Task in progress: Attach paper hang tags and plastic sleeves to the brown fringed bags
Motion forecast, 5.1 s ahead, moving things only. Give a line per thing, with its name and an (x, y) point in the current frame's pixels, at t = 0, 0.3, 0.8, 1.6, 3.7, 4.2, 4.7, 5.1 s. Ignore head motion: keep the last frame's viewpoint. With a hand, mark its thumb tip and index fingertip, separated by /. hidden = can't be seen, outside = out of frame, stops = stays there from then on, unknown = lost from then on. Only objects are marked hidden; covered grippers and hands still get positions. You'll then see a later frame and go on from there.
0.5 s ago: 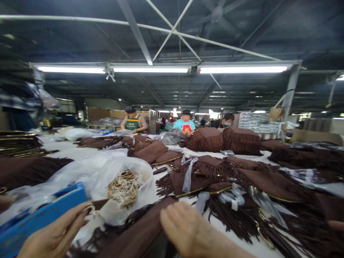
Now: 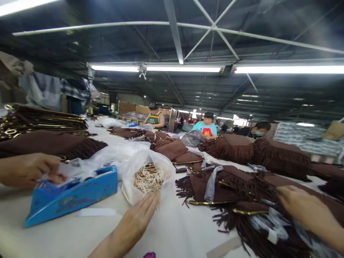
brown fringed bag: (288, 192) (280, 189) stops
brown fringed bag: (210, 186) (210, 186) (227, 171) (157, 200) (134, 232) outside stops
kraft paper hang tag with string: hidden hidden hidden hidden hidden (145, 181) (176, 209) (200, 223)
left hand: (144, 208)/(159, 197) (142, 191)/(151, 181) (148, 194)/(158, 182) outside/(231, 250) (155, 212)/(156, 208) (147, 184)/(145, 183) (181, 203)/(173, 200) (203, 217)/(200, 214)
right hand: (266, 195)/(261, 199) (223, 200)/(216, 202) (240, 163)/(237, 162) (178, 190)/(186, 201) unknown

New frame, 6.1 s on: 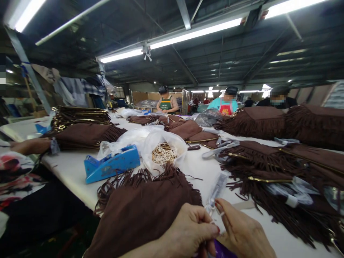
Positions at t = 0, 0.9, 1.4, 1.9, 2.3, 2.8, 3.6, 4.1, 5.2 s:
brown fringed bag: (145, 214) (145, 214) (145, 214) (145, 214) (145, 214) (145, 214) (147, 204) stops
kraft paper hang tag with string: (229, 231) (229, 232) (226, 237) (225, 240) (225, 242) (224, 246) hidden hidden hidden
left hand: (219, 232)/(214, 234) (200, 216)/(199, 219) (203, 211)/(202, 218) (200, 205)/(200, 208) (202, 217)/(200, 221) (201, 212)/(201, 213) (199, 202)/(196, 200) stops
right hand: (226, 217)/(215, 204) (214, 195)/(216, 207) (213, 208)/(211, 217) (208, 216)/(208, 227) (211, 209)/(210, 217) (212, 207)/(212, 213) (206, 213)/(209, 230) (206, 208)/(209, 221) (201, 207)/(199, 219)

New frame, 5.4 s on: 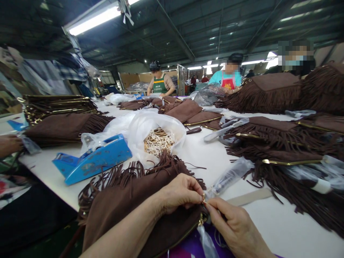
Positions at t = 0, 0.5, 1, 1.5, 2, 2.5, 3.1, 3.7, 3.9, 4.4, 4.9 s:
left hand: (203, 203)/(203, 198) (201, 207)/(203, 200) (198, 204)/(203, 207) (201, 203)/(200, 205) (197, 202)/(200, 206) (199, 202)/(201, 205) (195, 202)/(199, 207) (195, 205)/(203, 206) (194, 205)/(203, 205) (196, 201)/(208, 205) (194, 202)/(205, 200)
right hand: (207, 206)/(206, 217) (209, 205)/(210, 215) (209, 205)/(212, 217) (210, 207)/(214, 219) (210, 208)/(213, 220) (212, 208)/(213, 219) (211, 207)/(213, 220) (211, 206)/(213, 218) (208, 204)/(212, 218) stops

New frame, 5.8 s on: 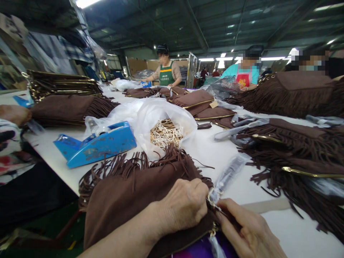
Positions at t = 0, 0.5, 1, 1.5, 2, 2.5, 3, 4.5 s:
left hand: (201, 199)/(203, 200) (188, 179)/(194, 180) (199, 199)/(205, 200) (206, 200)/(209, 203) (213, 207)/(220, 199) (211, 201)/(211, 201) (202, 192)/(199, 190) outside
right hand: (218, 214)/(217, 218) (220, 209)/(216, 207) (218, 209)/(216, 212) (219, 211)/(216, 210) (222, 209)/(218, 214) (224, 214)/(220, 213) (225, 224)/(222, 224) (229, 242)/(224, 251)

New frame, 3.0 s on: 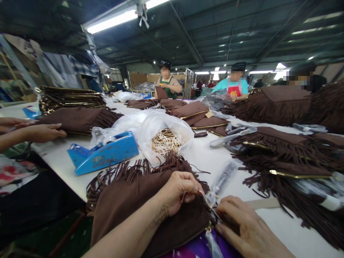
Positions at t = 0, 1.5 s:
left hand: (198, 191)/(195, 190) outside
right hand: (220, 223)/(218, 223) (219, 230)/(217, 240)

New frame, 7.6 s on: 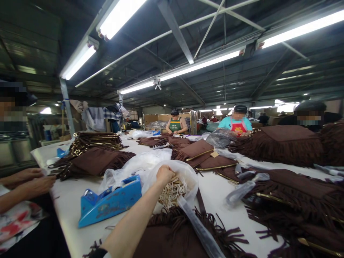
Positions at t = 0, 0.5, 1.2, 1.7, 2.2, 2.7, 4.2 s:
kraft paper hang tag with string: hidden (176, 184) (234, 255) outside outside outside outside
kraft paper hang tag with string: hidden (171, 198) outside outside (173, 190) hidden hidden
left hand: (175, 169)/(173, 173) (178, 175)/(173, 180) (222, 236)/(223, 252) outside (166, 198)/(175, 181) outside outside

